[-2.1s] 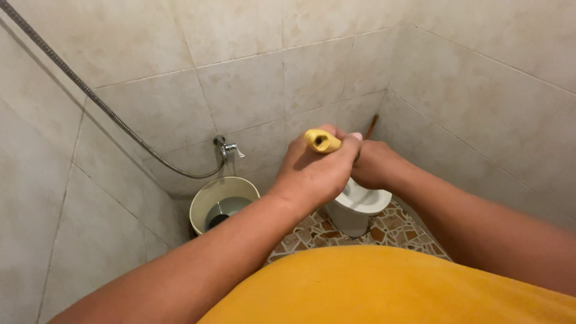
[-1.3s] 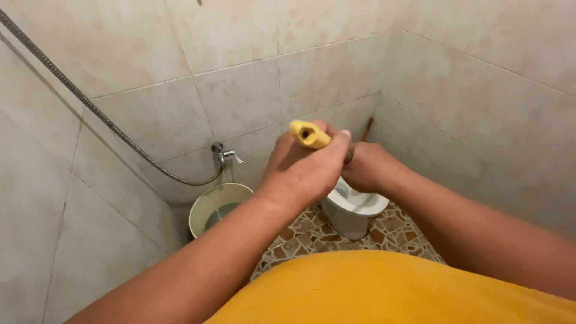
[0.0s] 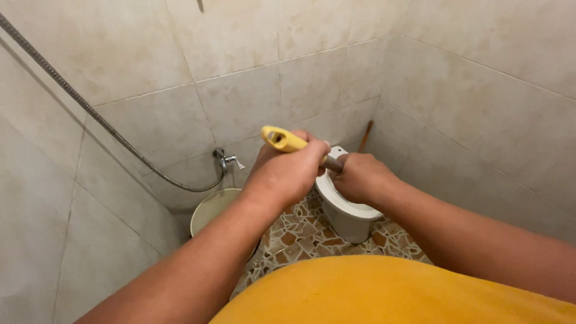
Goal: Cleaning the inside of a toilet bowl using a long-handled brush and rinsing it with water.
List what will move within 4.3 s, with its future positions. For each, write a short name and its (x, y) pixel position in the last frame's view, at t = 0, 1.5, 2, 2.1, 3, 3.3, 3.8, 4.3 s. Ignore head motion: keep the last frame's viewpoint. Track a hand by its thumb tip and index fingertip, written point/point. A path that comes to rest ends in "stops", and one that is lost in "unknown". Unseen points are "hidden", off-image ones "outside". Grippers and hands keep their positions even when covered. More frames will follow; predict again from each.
long-handled brush with yellow grip: (292, 143) (290, 144) (296, 170) (304, 186) (307, 190) (300, 176) (314, 173) (339, 167)
left hand: (322, 145)/(321, 155) (320, 158)/(310, 170) (339, 181)/(323, 185) (334, 192)/(324, 195) (330, 182)/(315, 182) (322, 162)/(311, 170) (333, 157)/(319, 163) (362, 169)/(354, 153)
right hand: (332, 174)/(335, 175) (310, 180)/(316, 185) (303, 194)/(306, 183) (309, 201)/(309, 192) (313, 209)/(314, 204) (308, 199)/(310, 196) (324, 192)/(320, 189) (335, 196)/(322, 189)

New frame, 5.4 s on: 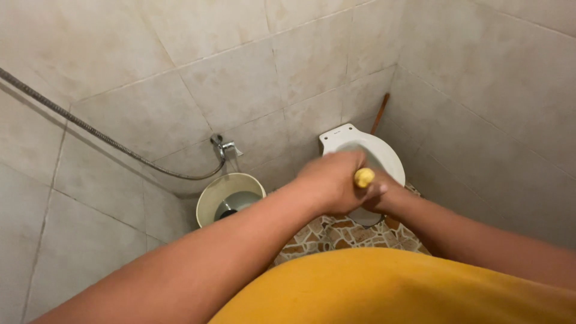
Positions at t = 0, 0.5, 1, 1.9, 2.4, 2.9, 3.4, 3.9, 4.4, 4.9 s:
long-handled brush with yellow grip: (364, 178) (357, 180) (332, 144) (314, 72) (317, 75) (351, 77) (342, 95) (239, 119) (123, 105) (188, 168)
left hand: (383, 192)/(359, 174) (380, 190)/(355, 175) (354, 141)/(338, 148) (334, 79)/(322, 91) (333, 85)/(323, 86) (366, 89)/(357, 87) (359, 110)/(353, 100) (211, 79)/(217, 97) outside/(14, 63) (146, 148)/(154, 152)
right hand: (344, 198)/(337, 185) (342, 199)/(338, 188) (321, 173)/(316, 161) (302, 126)/(302, 112) (308, 123)/(308, 111) (327, 117)/(331, 99) (324, 133)/(324, 111) (270, 152)/(286, 152) (198, 139)/(223, 138) (235, 187)/(242, 180)

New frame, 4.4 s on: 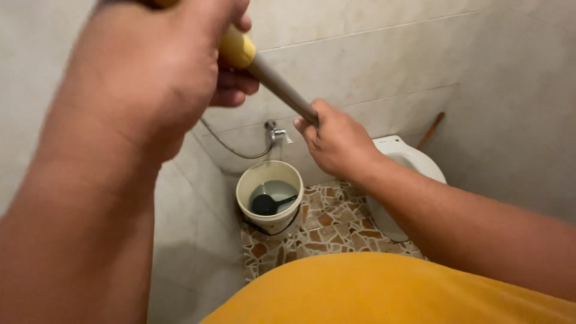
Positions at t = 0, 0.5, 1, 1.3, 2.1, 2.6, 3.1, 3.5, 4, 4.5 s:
long-handled brush with yellow grip: (265, 76) (275, 144) (281, 143) (279, 140) (277, 122) (289, 107) (294, 95) (293, 102) (290, 114) (272, 124)
left hand: outside/(239, 25) (266, 116)/(266, 122) (304, 131)/(304, 137) (298, 128)/(298, 131) (283, 106)/(284, 109) (295, 94)/(296, 97) (296, 87)/(298, 88) (296, 90)/(296, 92) (295, 99)/(295, 103) (280, 99)/(279, 111)
right hand: (296, 119)/(313, 122) (301, 172)/(307, 168) (324, 172)/(329, 169) (319, 167)/(325, 166) (311, 139)/(312, 138) (318, 134)/(325, 134) (316, 126)/(322, 126) (316, 131)/(319, 128) (312, 133)/(316, 137) (305, 139)/(312, 139)

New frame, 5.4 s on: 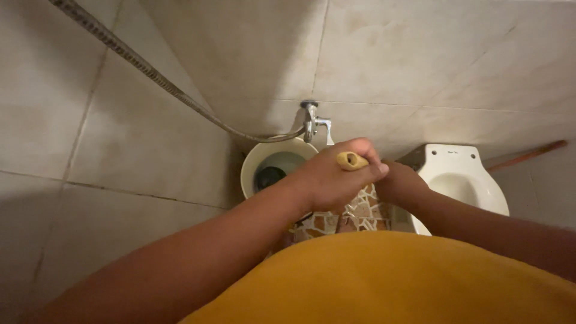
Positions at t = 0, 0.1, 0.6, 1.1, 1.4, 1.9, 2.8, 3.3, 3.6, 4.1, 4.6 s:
long-handled brush with yellow grip: (354, 162) (359, 164) (372, 149) (370, 159) (360, 158) (358, 164) (347, 147) (341, 141) (334, 152) (332, 129) (363, 201)
left hand: (384, 170)/(375, 173) (391, 176)/(380, 177) (420, 153)/(398, 161) (397, 174)/(390, 173) (387, 172)/(380, 172) (382, 181)/(375, 179) (370, 156)/(365, 159) (371, 153)/(358, 156) (364, 162)/(349, 165) (350, 131)/(342, 139) (397, 239)/(382, 224)
right hand: (374, 181)/(370, 176) (366, 178)/(365, 164) (364, 164)/(358, 153) (379, 178)/(375, 177) (374, 176)/(373, 179) (370, 183)/(366, 175) (369, 169)/(370, 174) (362, 174)/(359, 166) (345, 168)/(342, 170) (344, 168)/(353, 180) (347, 212)/(336, 190)

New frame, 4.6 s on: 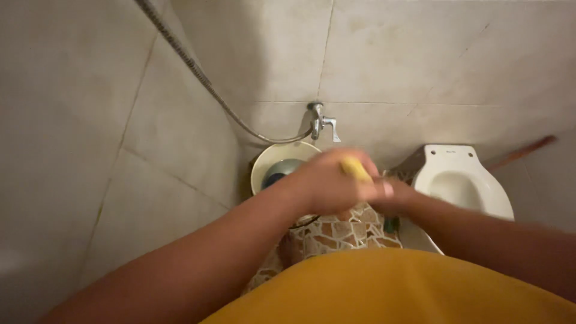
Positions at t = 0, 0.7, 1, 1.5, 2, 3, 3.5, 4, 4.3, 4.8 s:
long-handled brush with yellow grip: (357, 171) (440, 220) (462, 271) outside outside outside outside outside outside outside
left hand: (389, 190)/(375, 184) (512, 262)/(479, 248) (528, 323)/(491, 298) outside outside outside outside outside outside outside
right hand: (345, 188)/(333, 171) (408, 230)/(403, 212) (421, 280)/(409, 264) outside outside outside outside outside outside outside

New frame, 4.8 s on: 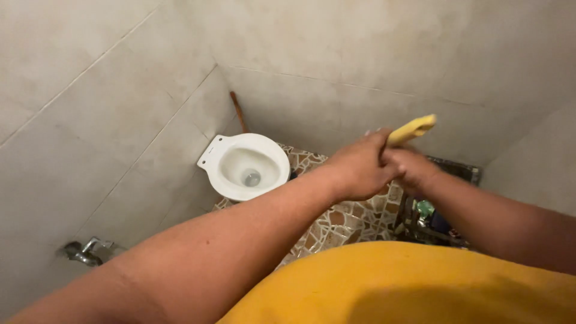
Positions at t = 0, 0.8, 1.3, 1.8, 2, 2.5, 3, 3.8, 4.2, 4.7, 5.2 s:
long-handled brush with yellow grip: (399, 136) (407, 78) (391, 55) (382, 71) (381, 67) (385, 50) (382, 36) (336, 74) (308, 86) (242, 86) (128, 141)
left hand: (401, 168)/(391, 130) (408, 78)/(397, 75) (394, 37)/(380, 39) (394, 50)/(378, 47) (393, 49)/(376, 46) (398, 42)/(377, 44) (395, 26)/(375, 30) (351, 56)/(325, 61) (325, 56)/(308, 74) (259, 52)/(256, 73) (69, 143)/(93, 137)
right hand: (371, 151)/(363, 143) (385, 85)/(380, 88) (365, 83)/(363, 80) (359, 101)/(356, 95) (359, 100)/(355, 91) (358, 84)/(354, 74) (341, 70)/(338, 67) (315, 100)/(311, 95) (300, 119)/(290, 115) (263, 112)/(264, 100) (164, 148)/(193, 134)

